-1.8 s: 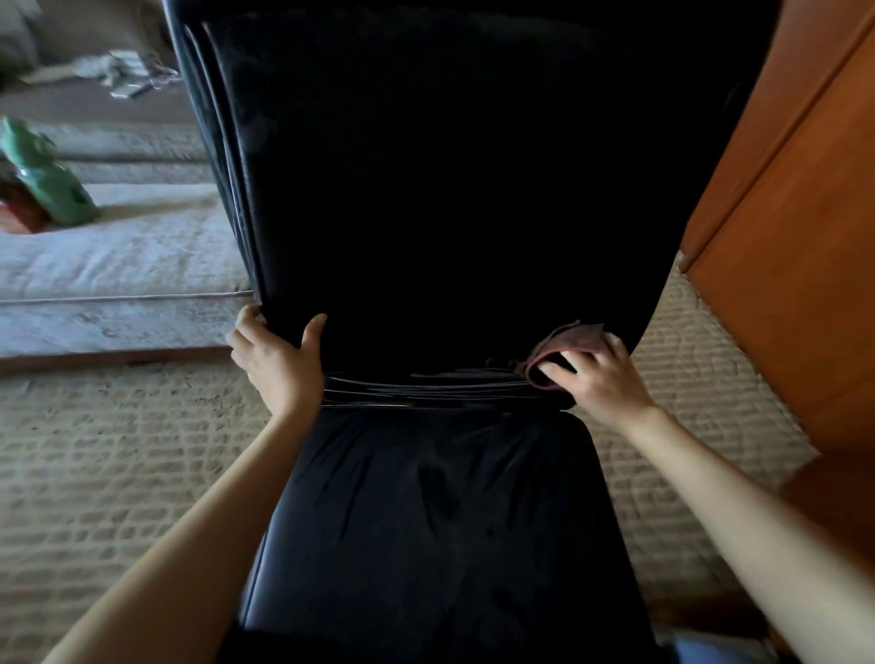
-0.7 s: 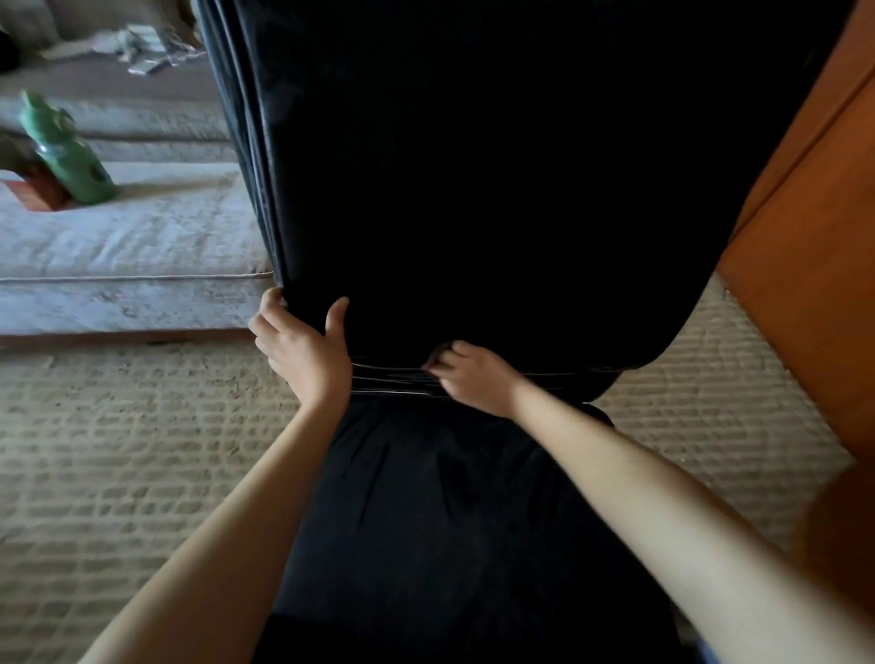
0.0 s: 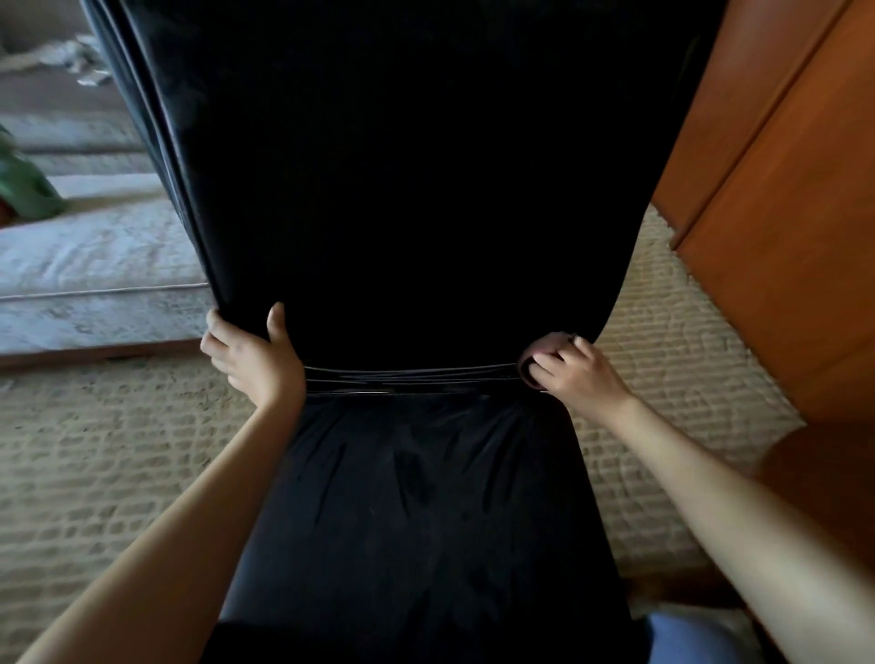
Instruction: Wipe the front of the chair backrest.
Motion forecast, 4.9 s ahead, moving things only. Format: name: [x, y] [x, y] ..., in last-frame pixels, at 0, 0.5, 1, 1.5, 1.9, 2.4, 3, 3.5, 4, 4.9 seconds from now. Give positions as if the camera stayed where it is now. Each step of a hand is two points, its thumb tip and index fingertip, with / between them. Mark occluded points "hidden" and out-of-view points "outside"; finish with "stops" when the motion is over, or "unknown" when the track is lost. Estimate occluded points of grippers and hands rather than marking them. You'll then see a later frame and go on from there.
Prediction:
small maroon cloth: [545, 353] [598, 343] [498, 388] [245, 372] [286, 371] [322, 367] [294, 374] [321, 377] [337, 377] [370, 379]
black swivel office chair: [424, 301] [417, 302] [432, 292] [432, 292] [433, 284] [421, 297] [419, 305] [438, 312] [442, 314] [434, 318]
left hand: [273, 303]/[215, 310] [273, 307]/[214, 313] [239, 319]/[219, 324] [251, 376]/[269, 375] [303, 369]/[303, 365] [332, 372]/[333, 363] [315, 383]/[320, 376] [339, 379]/[345, 375] [359, 381]/[367, 374] [390, 380]/[391, 360]
right hand: [548, 355]/[542, 362] [603, 335]/[614, 327] [504, 383]/[508, 372] [266, 392]/[254, 372] [314, 309]/[265, 303] [291, 319]/[253, 317] [287, 316]/[258, 314] [399, 323]/[392, 328] [413, 320]/[420, 311] [472, 329]/[478, 332]

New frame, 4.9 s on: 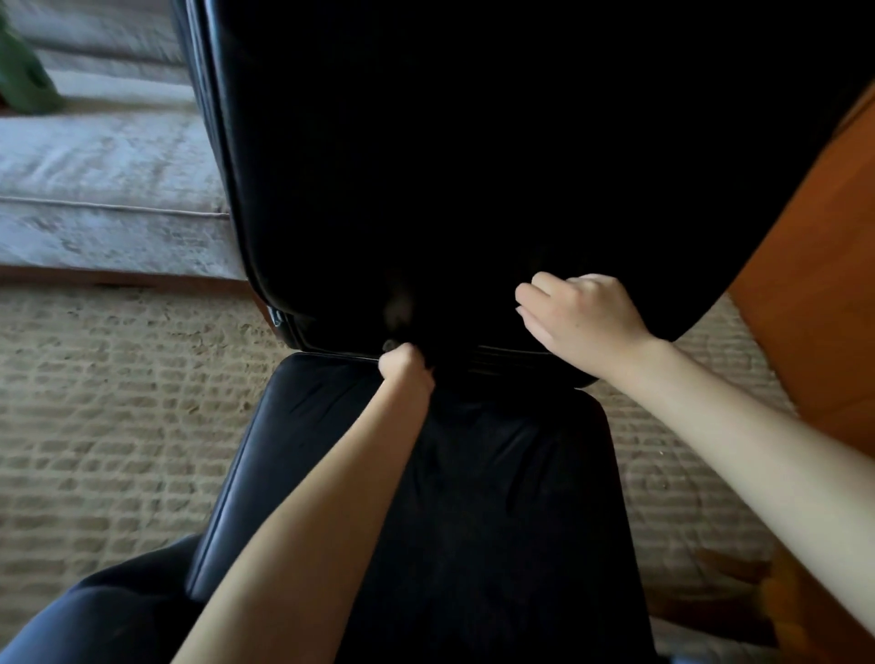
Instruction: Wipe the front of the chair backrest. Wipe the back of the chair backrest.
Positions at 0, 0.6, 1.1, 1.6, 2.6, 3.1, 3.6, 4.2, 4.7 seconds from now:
small maroon cloth: [392, 348] [443, 347] [530, 419] [592, 370] [531, 376] [563, 376] [593, 376] [690, 282] [492, 102]
black swivel office chair: [479, 288] [474, 288] [471, 295] [461, 297] [453, 299] [455, 301] [461, 290] [460, 254] [492, 223]
left hand: [415, 351]/[417, 330] [470, 351]/[468, 338] [539, 415]/[548, 407] [459, 289]/[450, 321] [461, 286]/[454, 318] [461, 285]/[454, 319] [460, 284]/[452, 316] [353, 266]/[365, 285] outside
right hand: [529, 306]/[539, 310] [539, 322]/[548, 319] [536, 401]/[530, 394] [582, 366]/[598, 364] [542, 378]/[534, 374] unknown

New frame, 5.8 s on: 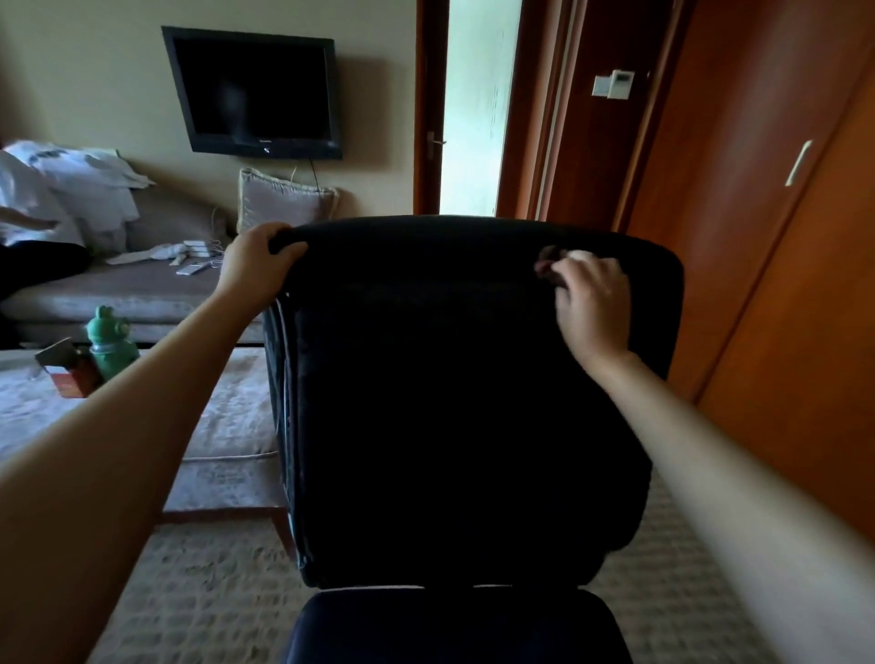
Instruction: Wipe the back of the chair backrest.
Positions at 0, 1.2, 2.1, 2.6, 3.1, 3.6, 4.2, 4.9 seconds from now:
small maroon cloth: [552, 264] outside hidden hidden hidden hidden outside hidden
black swivel office chair: [465, 445] outside hidden hidden hidden hidden hidden hidden
left hand: [301, 242]/[291, 228] outside unknown
right hand: [572, 285]/[563, 273] outside unknown

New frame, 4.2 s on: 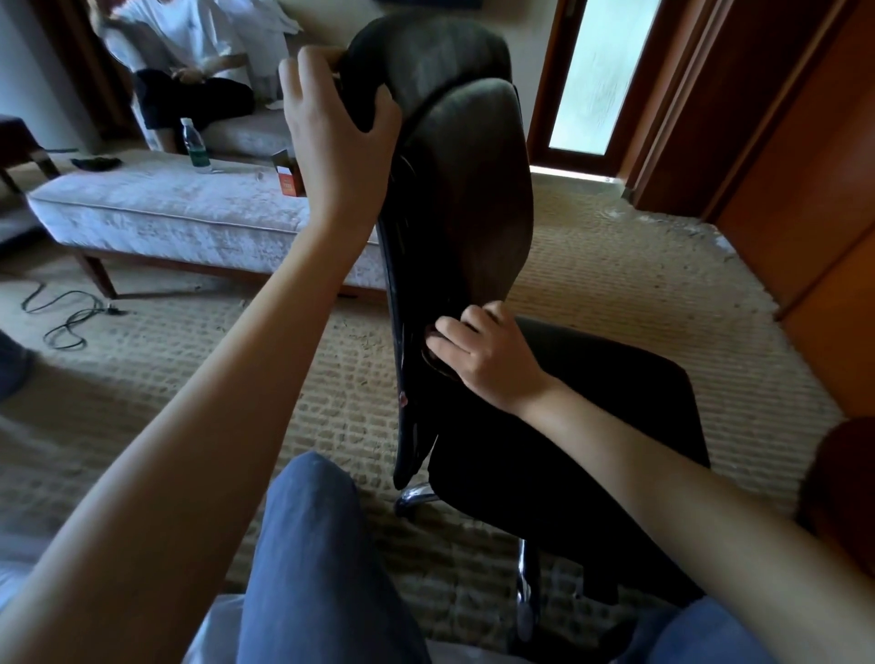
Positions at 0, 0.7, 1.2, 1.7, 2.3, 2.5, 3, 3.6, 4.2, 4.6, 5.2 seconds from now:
small maroon cloth: [437, 353] [396, 105] [402, 384] [369, 278] [403, 405] [405, 411] [405, 442] [392, 490] [406, 481] [413, 445] [518, 277]
black swivel office chair: [495, 329] [502, 337] [490, 325] [480, 326] [478, 336] [485, 331] [483, 334] [491, 346] [496, 345] [499, 343] [525, 393]
left hand: [376, 85]/[344, 78] [336, 55]/[350, 85] [346, 71]/[350, 77] [344, 74]/[349, 81] [381, 161]/[347, 127] [394, 314]/[385, 314] [385, 331]/[384, 346] [386, 330]/[387, 346] [388, 332]/[392, 346] [387, 332]/[390, 345] [437, 388]/[424, 404]
right hand: [445, 325]/[439, 334] [406, 133]/[392, 103] [411, 377]/[418, 384] [376, 265]/[383, 278] [413, 391]/[405, 386] [416, 417]/[400, 400] [411, 455]/[403, 433] [417, 474]/[417, 473] [423, 463]/[422, 472] [420, 438]/[418, 436] [517, 256]/[515, 223]

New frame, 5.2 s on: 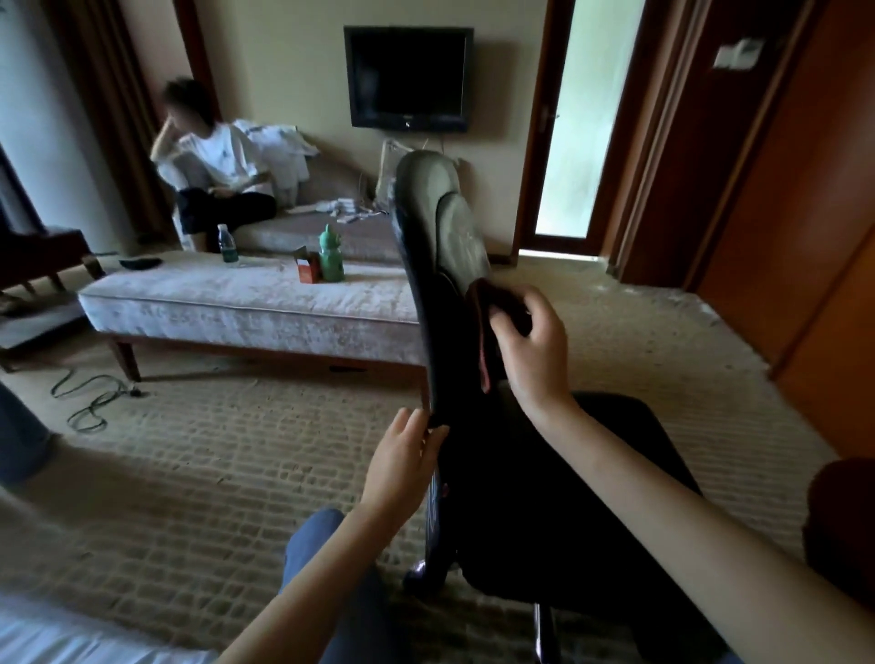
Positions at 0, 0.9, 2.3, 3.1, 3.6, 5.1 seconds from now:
small maroon cloth: [495, 326] [445, 239] outside outside outside [737, 253]
black swivel office chair: [513, 424] [503, 369] [619, 374] [680, 463] [679, 465] [732, 483]
left hand: [440, 423]/[430, 438] [413, 239]/[395, 217] [605, 206]/[589, 199] outside/[847, 193] [453, 228]/[486, 230] [453, 263]/[478, 236]
right hand: [493, 311]/[489, 288] [449, 215]/[406, 218] outside outside outside [768, 204]/[752, 198]

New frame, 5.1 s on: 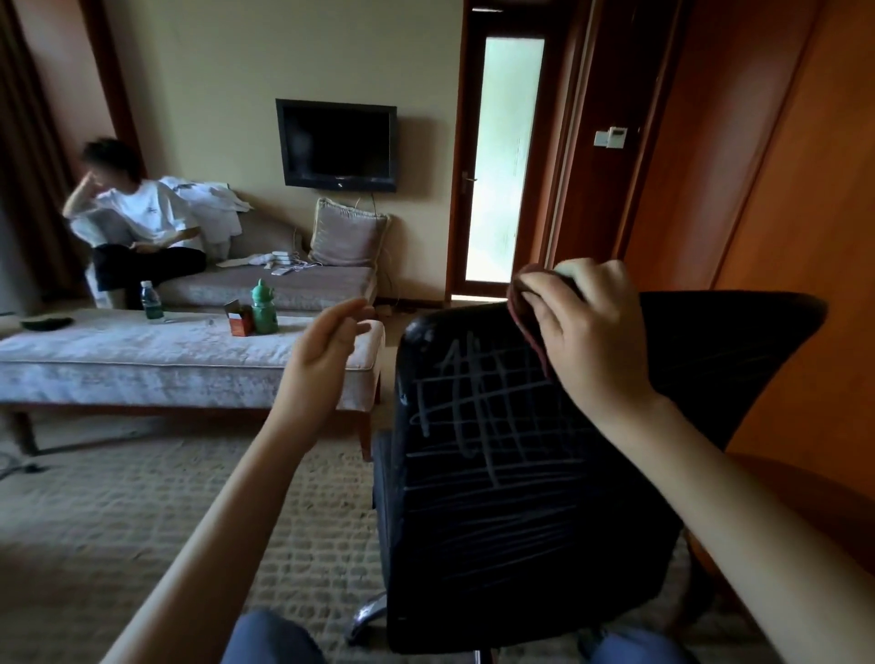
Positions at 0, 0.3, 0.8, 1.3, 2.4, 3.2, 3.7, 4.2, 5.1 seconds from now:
small maroon cloth: [530, 308] [423, 326] [441, 347] [426, 377] [540, 374] [572, 343] [448, 361] [428, 401] [464, 433]
black swivel office chair: [554, 465] [556, 466] [558, 462] [562, 456] [579, 458] [569, 453] [575, 455] [560, 452] [552, 448]
left hand: [351, 320]/[369, 299] [402, 281]/[426, 264] [416, 327]/[405, 291] [384, 354]/[377, 328] [402, 367]/[398, 337] [391, 344]/[407, 336] [399, 349]/[407, 338] [378, 340]/[385, 334] [390, 340]/[364, 316]
right hand: [539, 279]/[535, 274] [412, 327]/[409, 282] [472, 318]/[480, 307] [483, 311]/[490, 307] [538, 364]/[540, 346] [552, 337]/[551, 311] [463, 347]/[465, 327] [424, 397]/[402, 389] [468, 411]/[459, 402]

